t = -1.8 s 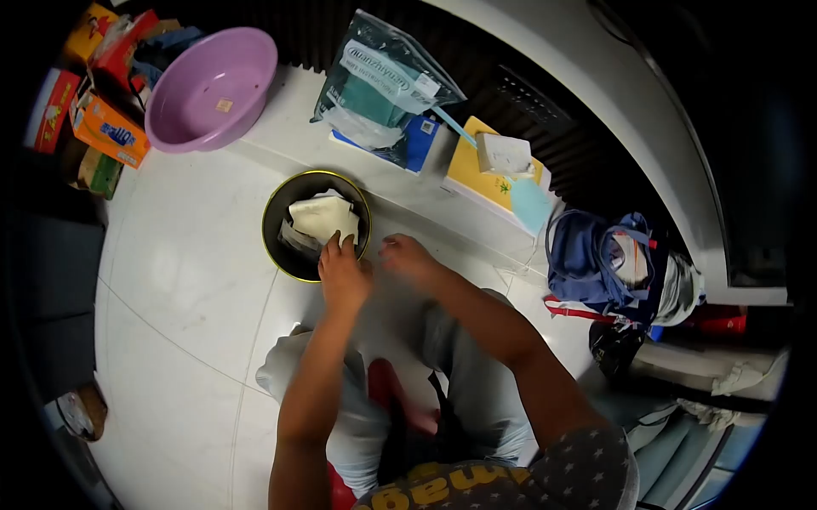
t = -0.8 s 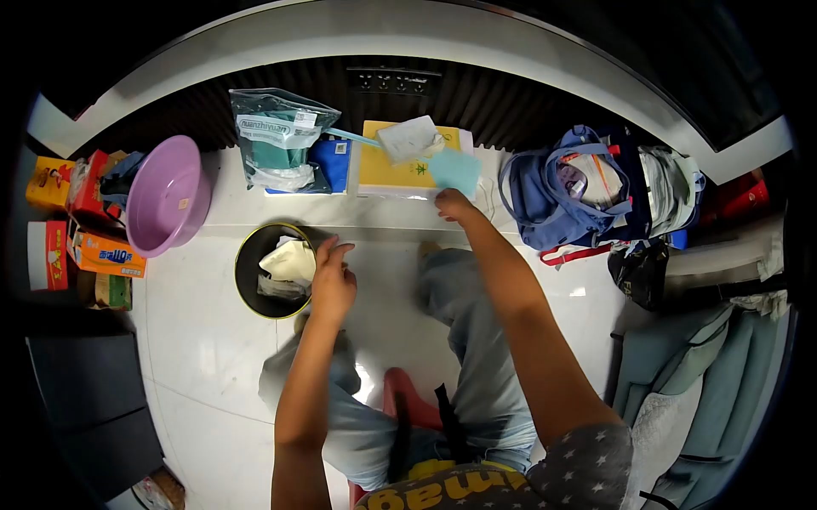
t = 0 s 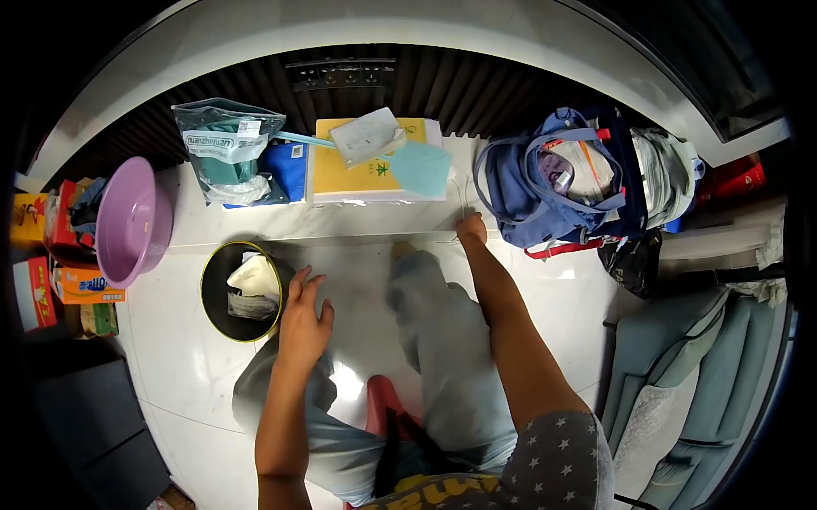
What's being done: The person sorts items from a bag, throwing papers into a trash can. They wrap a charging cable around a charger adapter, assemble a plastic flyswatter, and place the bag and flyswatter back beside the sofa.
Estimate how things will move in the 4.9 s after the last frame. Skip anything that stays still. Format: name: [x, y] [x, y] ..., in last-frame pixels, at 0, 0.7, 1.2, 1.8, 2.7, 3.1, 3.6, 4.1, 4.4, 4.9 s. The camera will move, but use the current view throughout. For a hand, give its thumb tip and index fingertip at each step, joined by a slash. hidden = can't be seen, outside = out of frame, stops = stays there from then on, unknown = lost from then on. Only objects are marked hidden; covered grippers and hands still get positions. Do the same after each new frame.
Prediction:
white charger with cable: [467, 213] [460, 234] [219, 287] [249, 290] [155, 315] [195, 291] [208, 298] [214, 315] [313, 358] [284, 336]
left hand: [325, 304]/[321, 279] [323, 315]/[322, 295] [218, 288]/[229, 277] [223, 292]/[232, 284] [155, 322]/[164, 313] [180, 310]/[197, 297] [203, 311]/[202, 289] [198, 328]/[213, 302] [315, 372]/[306, 343] [287, 330]/[281, 325]
right hand: [460, 218]/[470, 220] [462, 159]/[461, 151] [265, 282]/[259, 285] [274, 391]/[280, 385] [382, 169]/[366, 173] [304, 236]/[301, 205] [273, 333]/[270, 329] [300, 316]/[304, 309] [299, 332]/[298, 326] [285, 323]/[284, 317]

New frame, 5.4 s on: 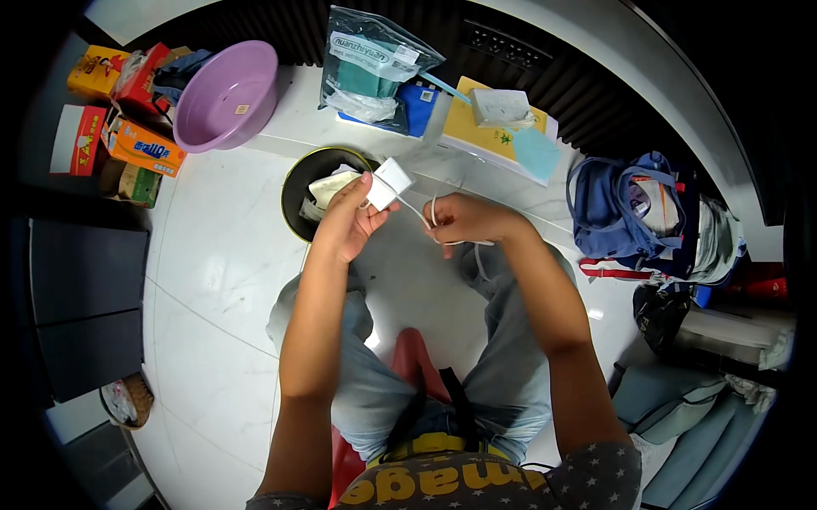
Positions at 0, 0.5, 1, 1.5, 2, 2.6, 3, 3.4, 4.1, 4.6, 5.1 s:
white charger with cable: [388, 184] [409, 262] [364, 183] [396, 227] [336, 178] [274, 172] [254, 178] [273, 165] [403, 235] [379, 207] [384, 185]
left hand: [366, 175]/[385, 180] [415, 252]/[402, 244] [335, 170]/[362, 170] [399, 219]/[387, 226] [317, 174]/[347, 160] [255, 183]/[275, 173] [238, 190]/[256, 178] [252, 180]/[272, 166] [398, 225]/[407, 214] [384, 211]/[372, 199] [357, 179]/[380, 171]
right hand: [430, 238]/[433, 238] [431, 221]/[430, 222] [424, 232]/[416, 235] [413, 225]/[408, 216] [414, 216]/[415, 218] [492, 141]/[480, 146] [529, 133]/[515, 122] [494, 170]/[494, 171] [431, 194]/[428, 139] [417, 231]/[410, 223] [411, 220]/[403, 225]

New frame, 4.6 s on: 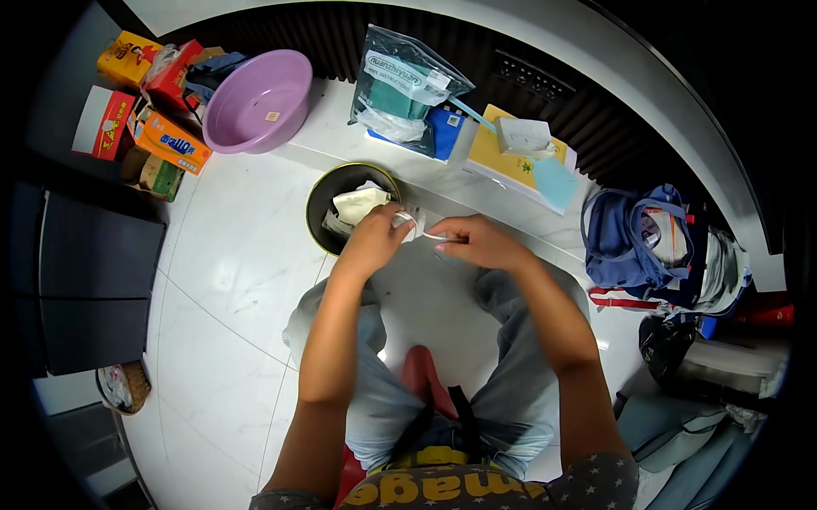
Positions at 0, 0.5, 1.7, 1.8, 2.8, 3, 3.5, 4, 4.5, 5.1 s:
white charger with cable: [408, 224] [418, 203] [409, 223] [408, 203] [411, 251] [391, 204] [426, 294] [407, 219] [446, 283] [408, 220]
left hand: [413, 228]/[402, 216] [394, 195]/[414, 190] [415, 223]/[397, 217] [400, 198]/[396, 198] [419, 256]/[401, 242] [390, 198]/[375, 202] [437, 287]/[425, 258] [404, 206]/[392, 205] [436, 288]/[450, 261] [412, 218]/[403, 216]
right hand: [443, 249]/[437, 241] [440, 239]/[431, 243] [440, 223]/[432, 218] [435, 224]/[426, 219] [441, 251]/[446, 249] [439, 234]/[438, 234] [455, 234]/[457, 232] [441, 238]/[430, 242] [457, 269]/[456, 267] [441, 233]/[437, 230]

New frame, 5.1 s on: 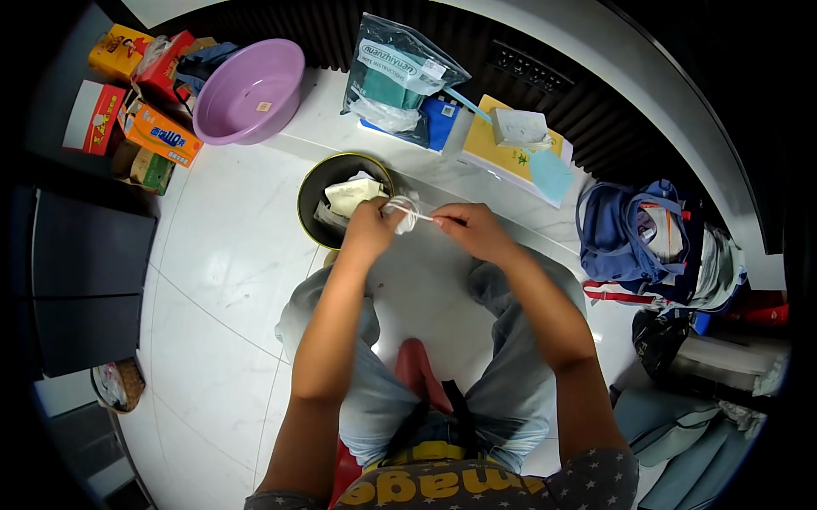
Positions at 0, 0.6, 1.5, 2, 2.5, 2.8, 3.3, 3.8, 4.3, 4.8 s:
white charger with cable: [402, 212] [427, 198] [433, 264] [423, 249] [423, 222] [433, 214] [472, 193] [602, 225] [570, 222] [570, 224]
left hand: [406, 210]/[397, 208] [409, 199]/[423, 203] [432, 279]/[430, 261] [430, 255]/[415, 245] [424, 220]/[415, 212] [422, 203]/[429, 203] [435, 198]/[438, 195] [482, 220]/[485, 212] [488, 234]/[492, 225] [488, 234]/[494, 223]
right hand: [436, 225]/[432, 223] [451, 218]/[443, 220] [441, 251]/[437, 247] [431, 234]/[428, 228] [430, 235]/[422, 196] [429, 233]/[428, 191] [465, 202]/[473, 171] [602, 224]/[610, 213] [567, 224]/[577, 216] [573, 227]/[583, 216]

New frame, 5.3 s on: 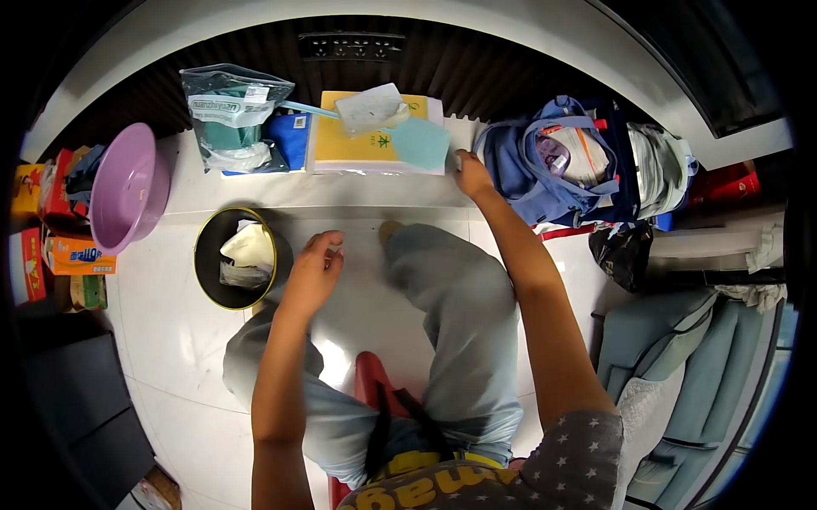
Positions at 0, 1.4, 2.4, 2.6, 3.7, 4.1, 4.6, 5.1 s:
white charger with cable: [454, 162] [472, 182] stops
small white book: [370, 108] [312, 147] [279, 231] [277, 232] [373, 106] [388, 136] stops
light blue plastic flyswatter: [414, 142] [414, 142] [406, 138] [406, 132] [435, 182] [426, 172] [223, 190] [177, 250]
left hand: [340, 254]/[340, 239] [253, 228]/[254, 219] [263, 236]/[271, 229] [261, 238]/[268, 229] [355, 102]/[367, 105] [397, 179]/[395, 168] [297, 272]/[312, 266] [197, 260]/[205, 254]
right hand: [457, 173]/[459, 154] [335, 156]/[327, 156] [419, 157]/[428, 163] [422, 146]/[427, 155] [464, 168]/[470, 159] [462, 152]/[463, 144] [341, 261]/[329, 240] [272, 300]/[277, 293]

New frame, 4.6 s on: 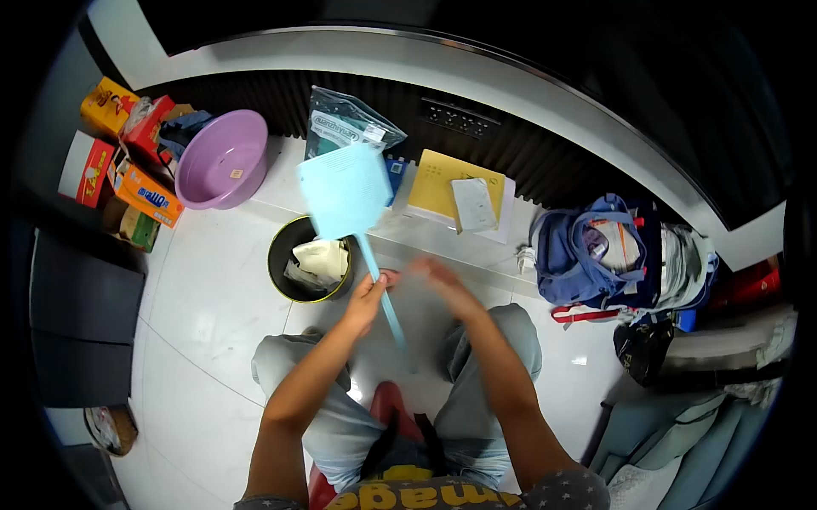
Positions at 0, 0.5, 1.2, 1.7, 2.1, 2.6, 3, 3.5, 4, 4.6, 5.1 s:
light blue plastic flyswatter: [347, 195] [275, 227] [74, 397] hidden hidden hidden hidden hidden hidden hidden hidden
left hand: [383, 276]/[395, 276] [298, 240]/[304, 239] [94, 375]/[102, 366] unknown
right hand: [422, 277]/[414, 262] [343, 298]/[348, 294] [100, 379]/[106, 368] unknown

